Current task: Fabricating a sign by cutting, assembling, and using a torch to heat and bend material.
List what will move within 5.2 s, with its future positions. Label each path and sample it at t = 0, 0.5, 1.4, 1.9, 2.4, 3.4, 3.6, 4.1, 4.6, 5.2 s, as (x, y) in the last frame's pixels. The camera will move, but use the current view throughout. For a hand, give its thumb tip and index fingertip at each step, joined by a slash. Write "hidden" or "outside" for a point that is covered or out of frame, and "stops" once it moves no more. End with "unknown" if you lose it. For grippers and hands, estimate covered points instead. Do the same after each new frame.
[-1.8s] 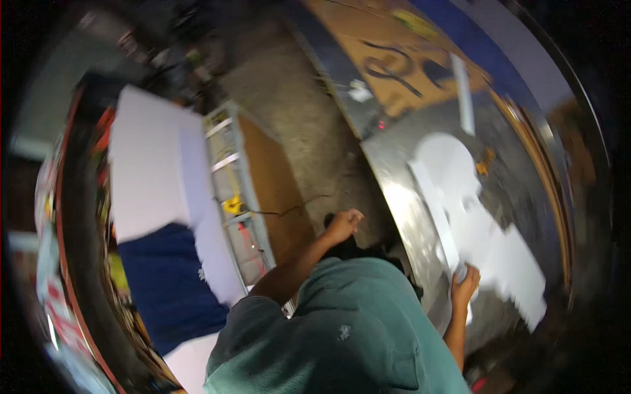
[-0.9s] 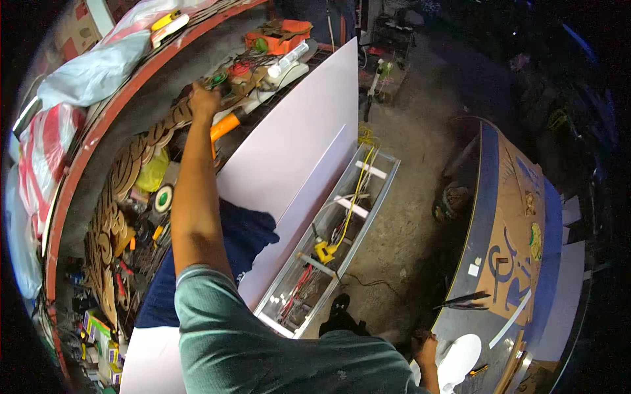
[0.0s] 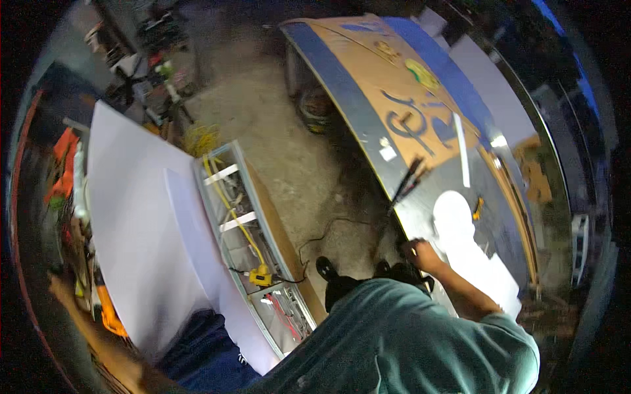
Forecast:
green spool of black wire: (137, 296) (286, 297) (464, 234) (456, 232) (434, 215) (413, 227) stops
length of black wire: hidden hidden (480, 247) (510, 240) (506, 246) (508, 255) (514, 224) (491, 202) (476, 206) (465, 213)
left hand: (58, 266)/(50, 266) (313, 307)/(238, 267) (463, 227)/(457, 217) (457, 227)/(453, 218) (435, 214)/(433, 200) (407, 235)/(416, 221) (461, 220)/(460, 203) (481, 194)/(478, 195) (471, 200)/(469, 200) (463, 206)/(462, 205)
right hand: (410, 252)/(408, 248) (388, 265)/(391, 230) (501, 241)/(491, 238) (546, 257)/(544, 250) (562, 276)/(562, 270) (576, 251)/(574, 241) (556, 221)/(548, 213) (507, 210)/(504, 208) (484, 215)/(484, 210) (467, 225)/(467, 223)

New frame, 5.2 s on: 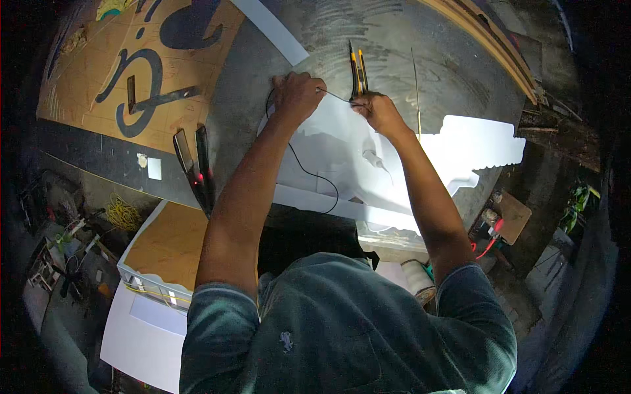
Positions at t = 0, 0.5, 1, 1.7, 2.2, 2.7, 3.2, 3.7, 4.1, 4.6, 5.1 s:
length of black wire: (336, 97) (340, 95) (342, 98) (342, 96) (313, 87) (280, 97) (271, 108) (267, 111) (269, 109) (273, 104) (269, 97)
left hand: (321, 92)/(320, 91) (323, 88)/(326, 86) (328, 92)/(329, 91) (329, 87)/(329, 87) (282, 91)/(287, 88) (259, 154)/(256, 147) (275, 185)/(275, 181) (284, 180)/(273, 171) (318, 204)/(311, 194) (266, 236)/(255, 217) (270, 151)/(253, 141)

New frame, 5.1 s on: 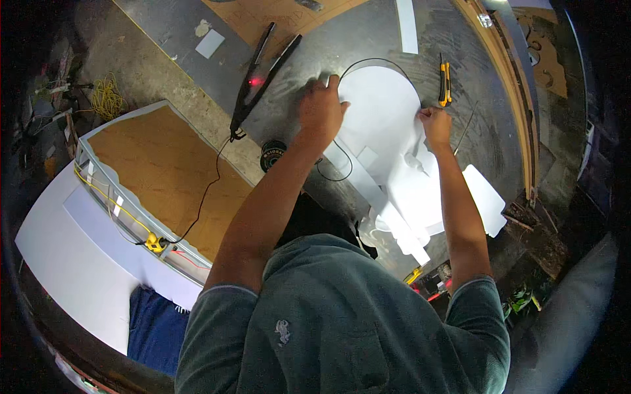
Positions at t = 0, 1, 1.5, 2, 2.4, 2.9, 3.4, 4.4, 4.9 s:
length of black wire: (363, 60) (363, 60) (395, 66) (382, 68) (366, 67) (357, 69) (366, 65) (327, 114) (330, 120)
left hand: (343, 101)/(335, 82) (316, 85)/(317, 79) (366, 58)/(367, 54) (346, 73)/(352, 70) (322, 101)/(327, 96) (319, 118)/(319, 110) (316, 122)/(326, 107) (322, 142)/(325, 129) (328, 164)/(328, 148)
right hand: (421, 114)/(423, 113) (420, 115)/(421, 114) (421, 116)/(420, 114) (419, 116)/(422, 113) (419, 116)/(421, 113) (419, 113)/(423, 112) (332, 100)/(342, 93) stops

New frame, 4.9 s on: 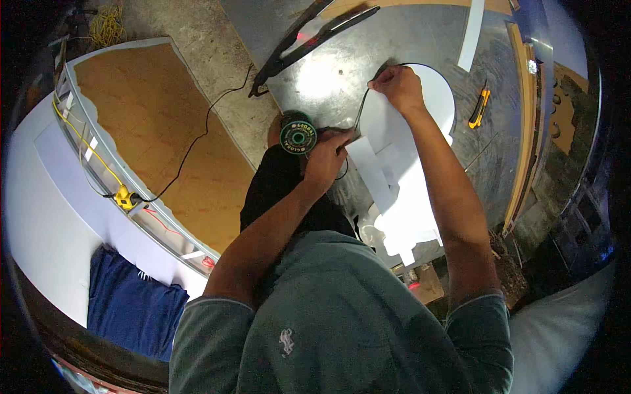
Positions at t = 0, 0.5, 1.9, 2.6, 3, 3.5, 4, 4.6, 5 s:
length of black wire: (362, 103) (360, 114) (358, 101) (358, 105) (358, 107) (356, 108) (380, 70) stops
long white plastic strip: (385, 203) (387, 207) (393, 190) stops
left hand: (346, 149)/(350, 132) (342, 162)/(343, 134) (347, 131)/(349, 121) (349, 142)/(355, 131) (351, 142)/(352, 137) (349, 144)/(353, 137) (349, 143)/(355, 136) stops
right hand: (370, 85)/(381, 84) (372, 89)/(381, 88) (366, 84)/(377, 83) (366, 82)/(377, 81) (366, 85)/(374, 83) (366, 84)/(375, 82) (359, 117)/(368, 107) (358, 120)/(363, 99) (358, 118)/(366, 99)

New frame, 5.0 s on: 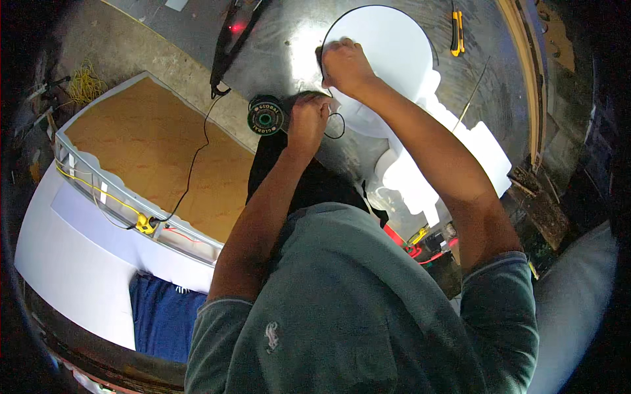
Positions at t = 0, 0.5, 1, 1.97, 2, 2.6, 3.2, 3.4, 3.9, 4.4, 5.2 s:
length of black wire: (332, 26) (342, 29) (378, 14) (524, 303) (521, 304) (447, 229) (447, 219) (448, 221) (441, 221) (438, 209) (419, 184)
left hand: (326, 104)/(330, 100) (324, 100)/(326, 97) (319, 97)/(316, 90) (327, 61)/(318, 60) (332, 56)/(323, 56) (359, 87)/(362, 82) (364, 96)/(367, 91) (372, 103)/(375, 99) (372, 108)/(374, 103) (374, 111)/(373, 103) (381, 121)/(382, 116)
right hand: (329, 81)/(330, 60) (327, 80)/(327, 63) (326, 70)/(328, 57) (481, 174)/(487, 174) (479, 189)/(484, 189) (422, 215)/(420, 214) (423, 203)/(422, 206) (425, 203)/(422, 207) (419, 203)/(414, 211) (421, 203)/(416, 205) (422, 203)/(416, 203)

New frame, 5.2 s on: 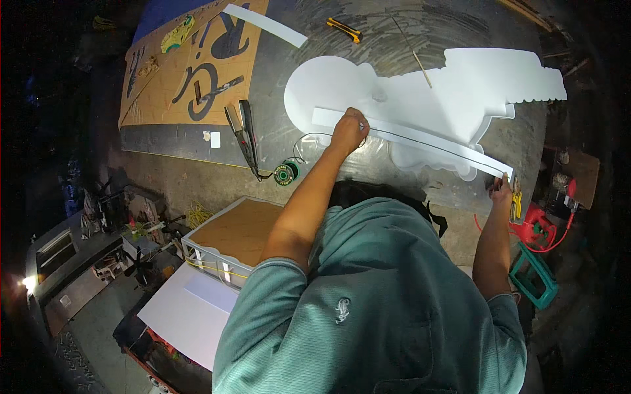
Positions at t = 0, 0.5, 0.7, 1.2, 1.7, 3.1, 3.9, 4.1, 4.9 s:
length of black wire: (434, 147) (435, 147) (435, 148) (436, 148) (432, 147) (456, 154) stops
long white plastic strip: (419, 140) (419, 140) (419, 140) (419, 140) (419, 140) (411, 140) (421, 129) (427, 118) (419, 176)
left hand: (366, 129)/(364, 125) (366, 128)/(364, 125) (365, 127)/(364, 125) (365, 131)/(365, 127) (366, 131)/(365, 128) (316, 118)/(299, 111) (322, 119)/(312, 110) (319, 116)/(308, 108) (306, 160)/(293, 146)
right hand: (507, 172)/(502, 176) (504, 172)/(500, 178) (505, 172)/(501, 177) (505, 173)/(501, 177) (503, 151)/(511, 159) (493, 184)/(501, 177) (519, 169)/(521, 165) (531, 158)/(534, 153) (514, 213)/(519, 210)

